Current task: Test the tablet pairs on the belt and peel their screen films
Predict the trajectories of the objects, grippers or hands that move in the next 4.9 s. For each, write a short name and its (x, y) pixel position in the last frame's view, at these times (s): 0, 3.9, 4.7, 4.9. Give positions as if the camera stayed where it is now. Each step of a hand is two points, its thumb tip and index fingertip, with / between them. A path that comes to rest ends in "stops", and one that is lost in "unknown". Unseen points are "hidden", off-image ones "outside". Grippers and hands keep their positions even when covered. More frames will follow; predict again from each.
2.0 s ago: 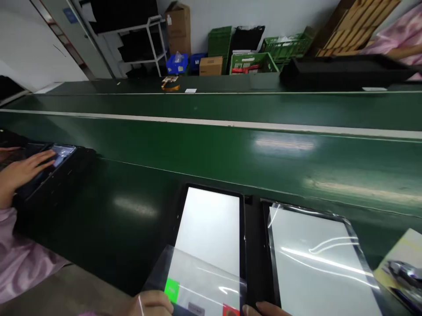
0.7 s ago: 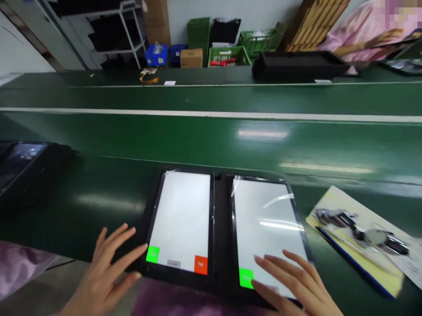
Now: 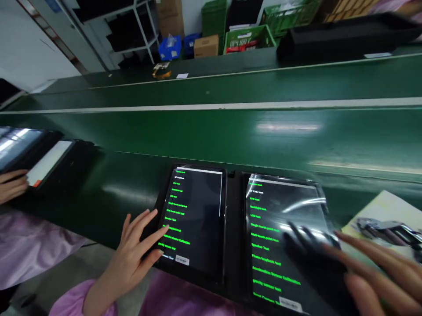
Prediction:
left hand: (152, 243)/(163, 227) (152, 227)/(146, 200) (181, 179)/(187, 174) (181, 180)/(187, 175)
right hand: (339, 265)/(324, 241) (291, 249)/(273, 229) (260, 189)/(252, 184) (257, 190)/(250, 188)

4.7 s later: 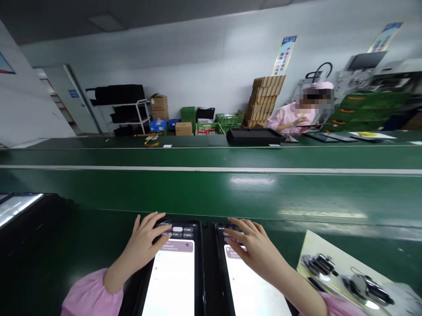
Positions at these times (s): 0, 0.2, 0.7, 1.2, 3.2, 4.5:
black tray with two tablets: (210, 276) (210, 276) (210, 276) (214, 277) (206, 185) (261, 192)
clear screen film with label: hidden hidden hidden hidden (239, 266) (236, 276)
left hand: (166, 232)/(171, 227) (166, 234)/(171, 229) (163, 240)/(167, 230) (162, 210)/(162, 204) (170, 179)/(172, 178) (173, 230)/(171, 218)
right hand: (230, 236)/(224, 233) (228, 237)/(223, 237) (232, 238)/(226, 236) (260, 224)/(252, 215) (234, 184)/(234, 183) outside

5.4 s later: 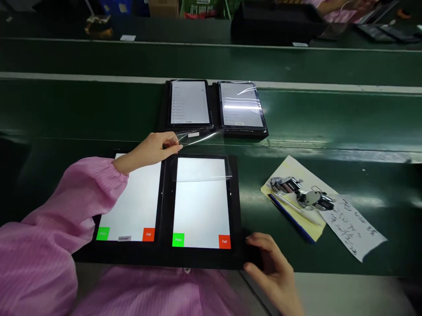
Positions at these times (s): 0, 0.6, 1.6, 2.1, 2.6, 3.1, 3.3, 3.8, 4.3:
clear screen film with label: (203, 156) (204, 159) (214, 149) (203, 206) (198, 243) (194, 243) (196, 240) (199, 237) (200, 221)
left hand: (184, 148)/(179, 150) (185, 150)/(180, 151) (177, 139)/(178, 141) (117, 184)/(120, 171) (98, 189)/(103, 174) (127, 150)/(133, 147) (123, 148)/(130, 149) (106, 243)/(104, 249) (91, 197)/(90, 197)
right hand: (245, 257)/(247, 243) (238, 251)/(242, 238) (232, 194)/(233, 190) (196, 208)/(201, 215) (233, 302)/(214, 281) (225, 277)/(216, 270) (223, 276)/(215, 268) (225, 263)/(217, 260) (226, 243)/(219, 245)

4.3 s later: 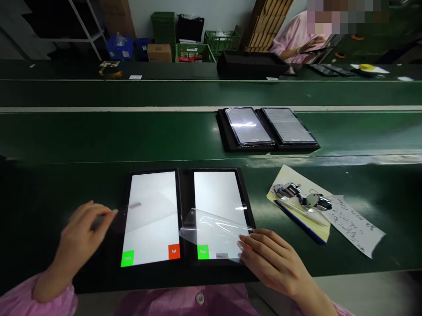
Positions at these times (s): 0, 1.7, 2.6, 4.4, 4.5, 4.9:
clear screen film with label: (216, 233) (224, 212) stops
clear screen film with label: (148, 211) (131, 164) (151, 244) (149, 250) (146, 246) (153, 229)
left hand: (112, 217)/(111, 216) (77, 191)/(79, 199) (96, 292)/(94, 289) (82, 275)/(87, 283) (93, 252)/(95, 257) (115, 200)/(117, 204)
right hand: (248, 250)/(241, 253) (200, 183)/(190, 169) (170, 287)/(160, 274) unknown

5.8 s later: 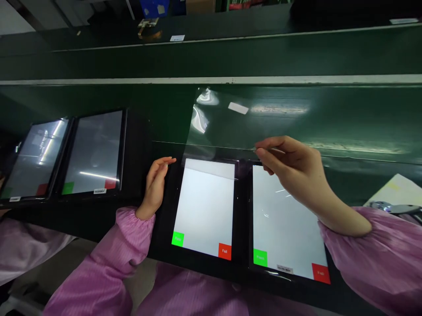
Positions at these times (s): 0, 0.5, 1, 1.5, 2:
clear screen film with label: (221, 133) (216, 142) (206, 172) (204, 210) (204, 210)
left hand: (166, 164)/(170, 159) (166, 165)/(170, 160) (167, 165)/(169, 159) (172, 219)/(167, 188) (175, 207)/(168, 181)
right hand: (255, 152)/(255, 150) (252, 163)/(251, 161) (242, 192)/(235, 186) (268, 293)/(244, 266) (306, 270)/(287, 250)

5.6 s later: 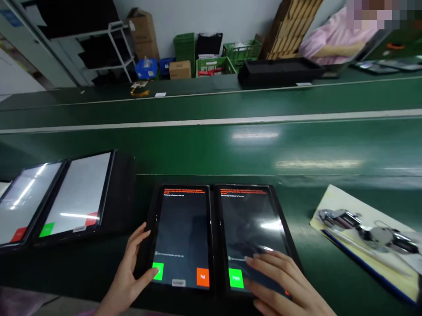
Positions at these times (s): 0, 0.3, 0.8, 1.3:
left hand: (155, 263)/(148, 234) (141, 246)/(140, 226) (174, 201)/(176, 190) (168, 200)/(172, 191)
right hand: (249, 314)/(240, 286) (254, 294)/(241, 285) (231, 211)/(226, 204) (232, 201)/(227, 197)

